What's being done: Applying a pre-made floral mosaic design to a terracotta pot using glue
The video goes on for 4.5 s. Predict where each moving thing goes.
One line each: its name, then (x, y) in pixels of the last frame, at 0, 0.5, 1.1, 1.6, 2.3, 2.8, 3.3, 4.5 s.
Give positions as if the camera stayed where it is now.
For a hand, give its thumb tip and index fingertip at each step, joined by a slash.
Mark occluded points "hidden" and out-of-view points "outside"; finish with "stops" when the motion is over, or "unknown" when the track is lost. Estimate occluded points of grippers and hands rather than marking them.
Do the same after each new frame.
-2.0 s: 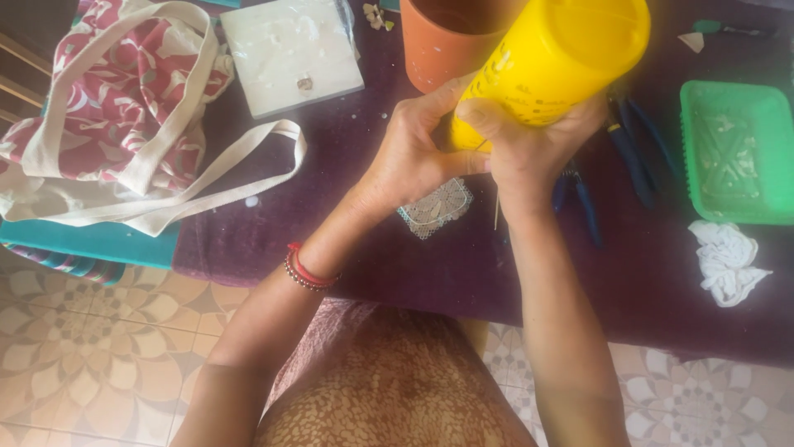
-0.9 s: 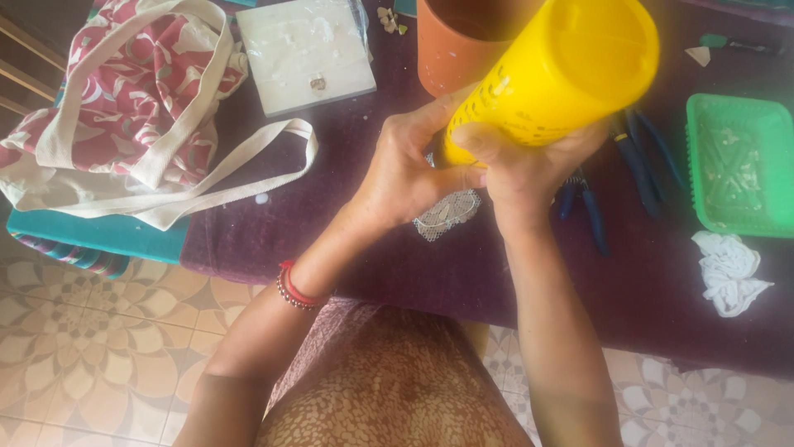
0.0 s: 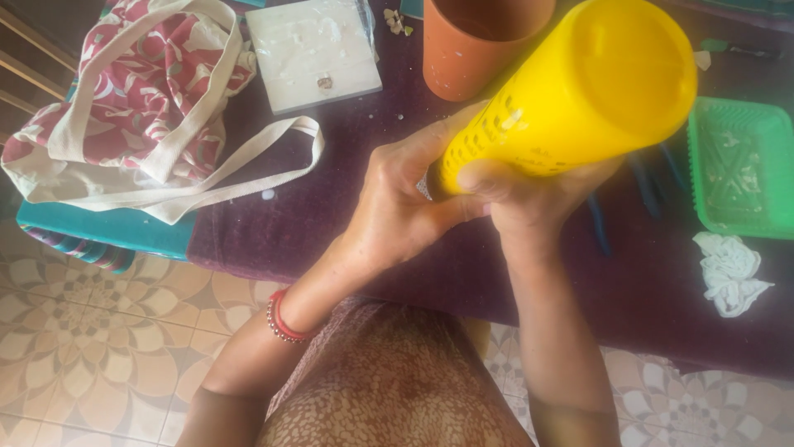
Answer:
yellow glue bottle: (564, 104) (594, 101) (586, 66) (542, 58) (512, 95) (513, 61) (473, 74) (566, 88)
left hand: (499, 201)/(485, 107) (528, 202)/(519, 108) (525, 165)/(519, 68) (493, 162)/(477, 67) (469, 186)/(454, 103) (473, 162)/(455, 71) (443, 167)/(426, 83) (519, 192)/(510, 113)
right hand: (481, 169)/(605, 72) (511, 150)/(586, 99) (501, 105)/(564, 65) (457, 112)/(519, 69) (440, 145)/(507, 88) (434, 108)/(486, 69) (403, 114)/(447, 80) (490, 121)/(536, 115)

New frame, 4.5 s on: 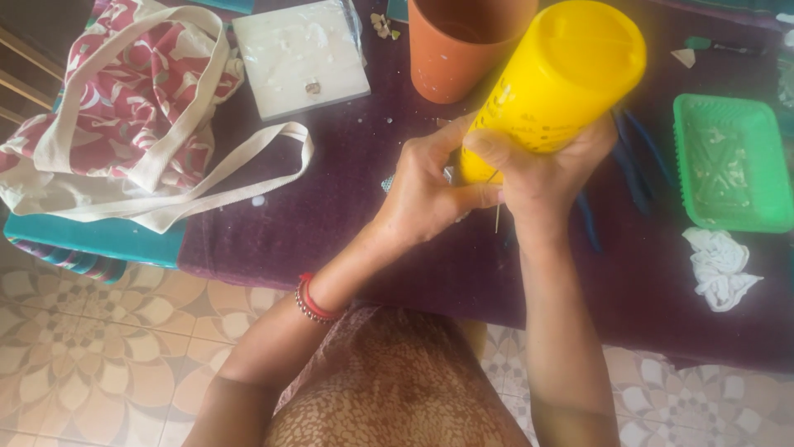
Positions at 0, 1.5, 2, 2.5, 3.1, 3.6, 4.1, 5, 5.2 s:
yellow glue bottle: (551, 89) (528, 81) (530, 114) (502, 228) (461, 218) (485, 173) (602, 33) outside outside
left hand: (508, 193)/(498, 115) (480, 170)/(479, 73) (483, 190)/(473, 94) (475, 211)/(480, 162) (468, 227)/(487, 217) (435, 224)/(461, 207) (419, 198)/(432, 192) (424, 158)/(450, 144) (430, 151)/(453, 134)
right hand: (476, 124)/(523, 117) (463, 130)/(542, 65) (475, 164)/(558, 81) (577, 199)/(476, 144) (445, 245)/(435, 210) (442, 217)/(462, 155) (545, 60)/(617, 16) outside outside

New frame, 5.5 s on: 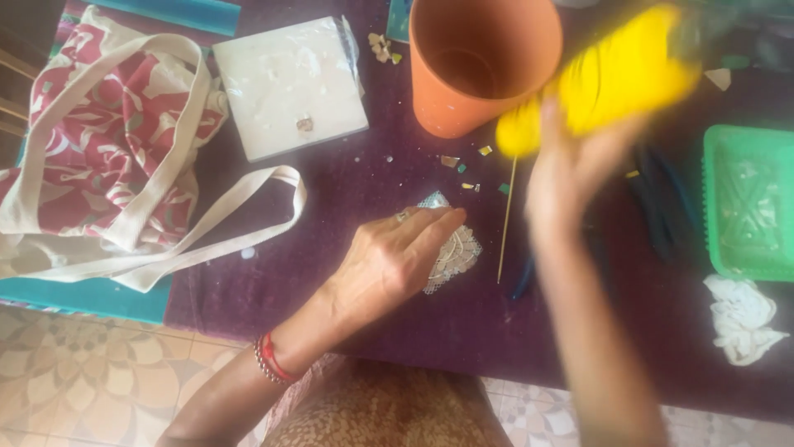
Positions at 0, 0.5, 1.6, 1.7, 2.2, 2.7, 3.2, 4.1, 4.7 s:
yellow glue bottle: (608, 81) (533, 174) (670, 37) (659, 30) (666, 35) (660, 28) (634, 57) stops
terracotta pot: (479, 60) (479, 60) (479, 60) (479, 60) (479, 60) (479, 60) (489, 56) (498, 67) (457, 117)
left hand: (422, 229)/(455, 215) (452, 231)/(456, 146) (643, 93)/outside (645, 82)/outside (632, 90)/(624, 6) (601, 61)/(613, 63) (422, 154)/(423, 115) (470, 166)/(408, 68) (452, 176)/(382, 89)
right hand: (550, 101)/(646, 91) (448, 201)/(532, 154) (597, 66)/(688, 36) (598, 64)/(685, 27) (598, 68)/(670, 44) (585, 70)/(668, 45) (457, 147)/(554, 72) (461, 143)/(576, 86) (473, 161)/(535, 105)

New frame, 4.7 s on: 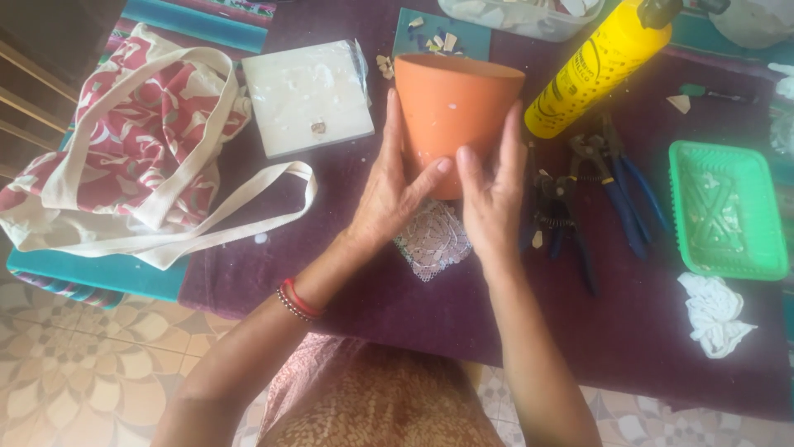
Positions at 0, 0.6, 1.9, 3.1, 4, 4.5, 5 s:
floral mosaic on mesh: (434, 236) (434, 236) (434, 236) (434, 236) (421, 230) (426, 220) (443, 182)
left hand: (450, 162)/(391, 91) (445, 156)/(382, 86) (437, 224)/(431, 80) (416, 155)/(471, 123) (438, 165)/(481, 163) (397, 144)/(451, 148) (421, 219)/(427, 130)
right hand: (468, 150)/(519, 105) (459, 154)/(513, 109) (459, 163)/(535, 106) (415, 276)/(428, 262) (438, 224)/(444, 241) (456, 201)/(465, 212) (468, 146)/(473, 151)

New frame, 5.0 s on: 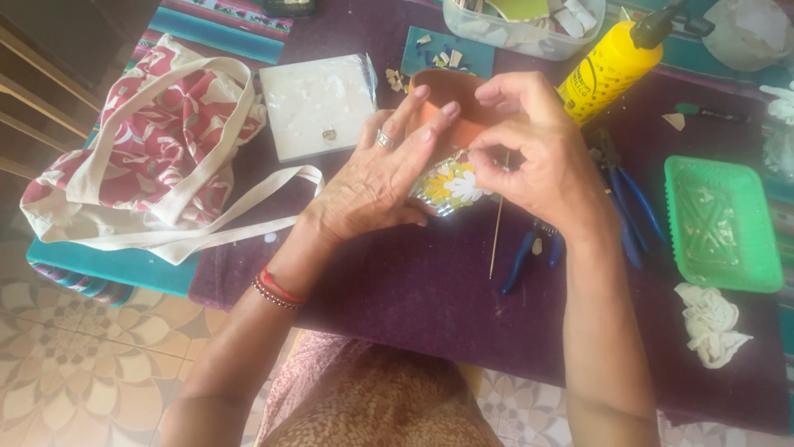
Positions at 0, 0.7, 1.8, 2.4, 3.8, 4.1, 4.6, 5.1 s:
floral mosaic on mesh: (449, 184) (461, 174) (455, 169) (467, 163) (458, 166) stops
left hand: (426, 222)/(436, 132) (457, 194)/(461, 134) (461, 201)/(461, 136) (452, 196)/(456, 128) (422, 156)/(453, 128) (424, 157)/(457, 131) (424, 157)/(459, 132) (421, 157)/(453, 124)
right hand: (473, 148)/(477, 152) (470, 131)/(468, 130) (470, 170)/(476, 137) (472, 198)/(533, 145) (456, 185)/(492, 144) (457, 183)/(496, 141) (457, 181)/(500, 138) (443, 182)/(498, 135)

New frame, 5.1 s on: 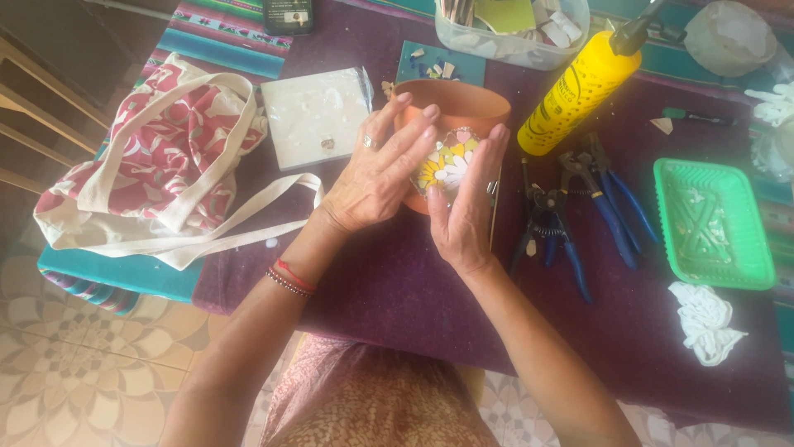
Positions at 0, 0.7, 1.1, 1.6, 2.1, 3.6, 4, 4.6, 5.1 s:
left hand: (413, 163)/(442, 130) (431, 159)/(418, 107) (427, 161)/(417, 109) (426, 164)/(422, 114) (425, 163)/(420, 114) (416, 154)/(392, 100) (416, 147)/(395, 100) (427, 152)/(382, 94) (428, 155)/(382, 95)
right hand: (435, 187)/(486, 141) (429, 187)/(484, 141) (442, 187)/(505, 137) (460, 176)/(511, 130) (450, 182)/(521, 131) (421, 180)/(516, 126) stops

